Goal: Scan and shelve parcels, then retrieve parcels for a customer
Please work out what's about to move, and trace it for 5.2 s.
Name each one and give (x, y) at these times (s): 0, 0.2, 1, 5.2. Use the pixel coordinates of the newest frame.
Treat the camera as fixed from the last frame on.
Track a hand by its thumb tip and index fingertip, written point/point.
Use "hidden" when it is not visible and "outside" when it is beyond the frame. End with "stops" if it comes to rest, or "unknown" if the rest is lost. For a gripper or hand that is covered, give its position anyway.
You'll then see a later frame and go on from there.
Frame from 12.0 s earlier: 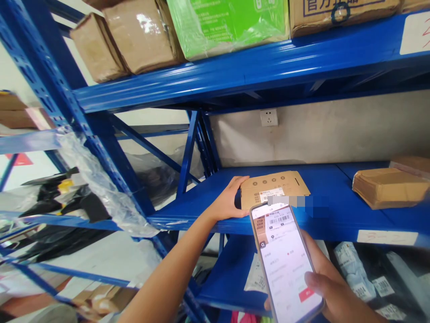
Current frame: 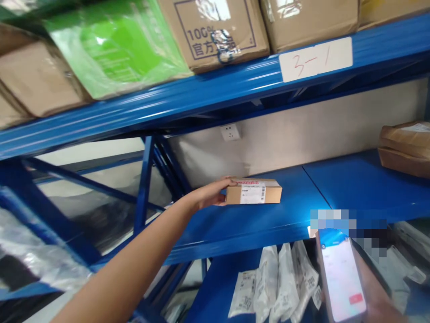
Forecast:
smartphone: hidden (309, 277) (240, 293) outside
cardboard box with red-lettered tape: (253, 191) (251, 199) (248, 202) hidden
small white mailer bag: (244, 293) (244, 293) (244, 293) (247, 278)
left hand: (239, 184)/(239, 179) (232, 208)/(234, 190) (226, 221)/(229, 194) (250, 287)/(254, 270)

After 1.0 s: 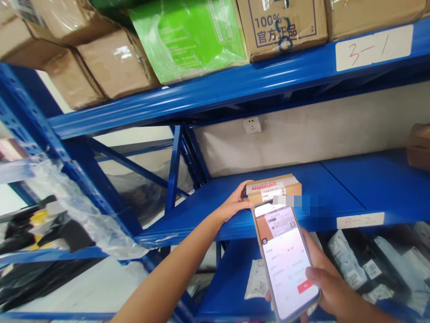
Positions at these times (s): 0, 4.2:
smartphone: (286, 260) outside
small white mailer bag: (257, 279) (265, 262)
left hand: (255, 204)/(254, 181) (267, 271)/(270, 257)
right hand: (305, 268)/(279, 229) outside/(372, 311)

